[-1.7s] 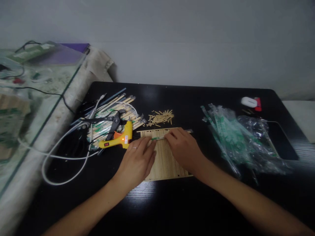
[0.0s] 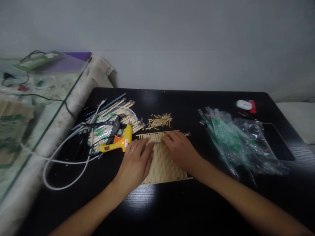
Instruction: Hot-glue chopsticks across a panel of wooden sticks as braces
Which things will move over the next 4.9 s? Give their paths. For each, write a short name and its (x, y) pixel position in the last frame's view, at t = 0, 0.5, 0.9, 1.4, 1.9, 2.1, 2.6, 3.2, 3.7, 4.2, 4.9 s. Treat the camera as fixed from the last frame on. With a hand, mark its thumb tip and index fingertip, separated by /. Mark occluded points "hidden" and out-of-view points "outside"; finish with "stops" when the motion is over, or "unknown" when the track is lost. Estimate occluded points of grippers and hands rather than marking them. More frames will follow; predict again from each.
left hand: (150, 153)/(155, 144) (144, 152)/(152, 146) (143, 151)/(151, 146) (146, 152)/(150, 145) (146, 152)/(149, 145) (146, 152)/(150, 145) (147, 152)/(151, 143) (148, 153)/(153, 143) (147, 153)/(153, 143) (148, 153)/(153, 145) (145, 152)/(150, 143)
right hand: (169, 142)/(163, 143) (170, 143)/(163, 145) (167, 147)/(166, 150) (170, 150)/(168, 144) (170, 150)/(168, 144) (169, 151)/(168, 144) (169, 150)/(165, 141) (168, 151)/(163, 142) (170, 150)/(165, 140) (175, 143)/(169, 144) (174, 145)/(169, 142)

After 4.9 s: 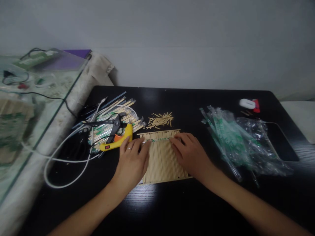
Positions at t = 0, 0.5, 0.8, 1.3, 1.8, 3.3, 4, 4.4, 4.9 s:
left hand: (146, 151)/(151, 142) (147, 151)/(152, 142) (148, 152)/(153, 142) (140, 161)/(152, 146) (139, 169)/(152, 149) (140, 169)/(153, 149) (143, 170)/(156, 150) (145, 163)/(153, 150) (116, 151)/(122, 135)
right hand: (175, 144)/(170, 141) (168, 150)/(167, 141) (167, 151)/(167, 140) (168, 153)/(167, 140) (168, 166)/(166, 141) (165, 165)/(163, 140) (157, 168)/(154, 143) (151, 169)/(148, 143) (147, 165)/(137, 151)

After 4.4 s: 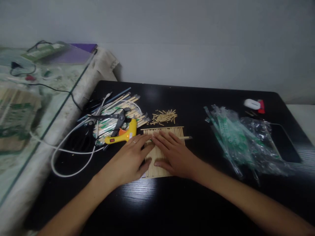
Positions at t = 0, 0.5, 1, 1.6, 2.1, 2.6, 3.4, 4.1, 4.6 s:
yellow hot glue gun: (127, 134) (129, 134) (121, 134) (114, 169) (122, 175) (122, 175) (122, 170) stops
left hand: (149, 158)/(156, 145) (120, 145)/(126, 129) (119, 142)/(121, 131) (116, 174)/(116, 173) (125, 181)/(123, 179) (125, 181)/(121, 180) (125, 176)/(121, 176) stops
right hand: (154, 164)/(151, 138) (150, 159)/(140, 145) (156, 156)/(143, 159) (155, 160)/(145, 164) (154, 161)/(145, 166) (153, 161)/(145, 166) (151, 161)/(143, 162) stops

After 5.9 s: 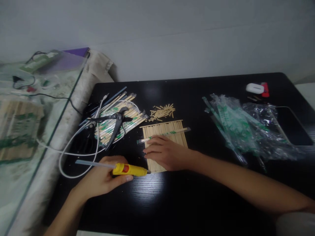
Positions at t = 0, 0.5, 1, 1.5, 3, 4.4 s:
yellow hot glue gun: (127, 170) (127, 169) (126, 163) (125, 166) (121, 123) (126, 126)
left hand: (131, 175)/(126, 176) (130, 174)/(124, 175) (129, 169)/(122, 172) (129, 170)/(126, 171) (122, 130)/(119, 121) (119, 135)/(123, 125)

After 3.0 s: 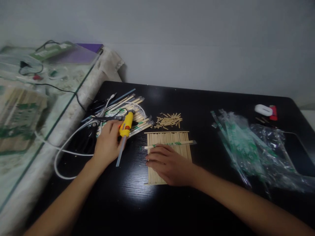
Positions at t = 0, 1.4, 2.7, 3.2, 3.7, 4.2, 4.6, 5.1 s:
yellow hot glue gun: (125, 126) (131, 130) stops
left hand: (125, 133)/(124, 123) (122, 138)/(128, 128) (145, 169)/(153, 151) stops

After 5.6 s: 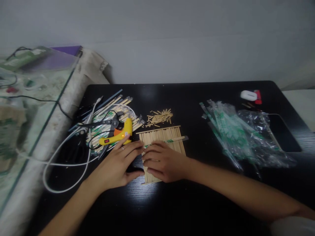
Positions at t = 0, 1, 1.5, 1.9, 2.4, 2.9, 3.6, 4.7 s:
chopsticks in a clear green-printed wrapper: (162, 143) (163, 143) (162, 139) (161, 136) stops
left hand: (140, 171)/(144, 151) (138, 159)/(146, 149) (139, 156)/(146, 144) (140, 150)/(145, 140) (144, 151)/(144, 140) stops
right hand: (148, 170)/(145, 168) (181, 141)/(178, 141) (181, 136)/(178, 136) (180, 134)/(179, 135) (179, 133)/(177, 134) (179, 134)/(173, 132) stops

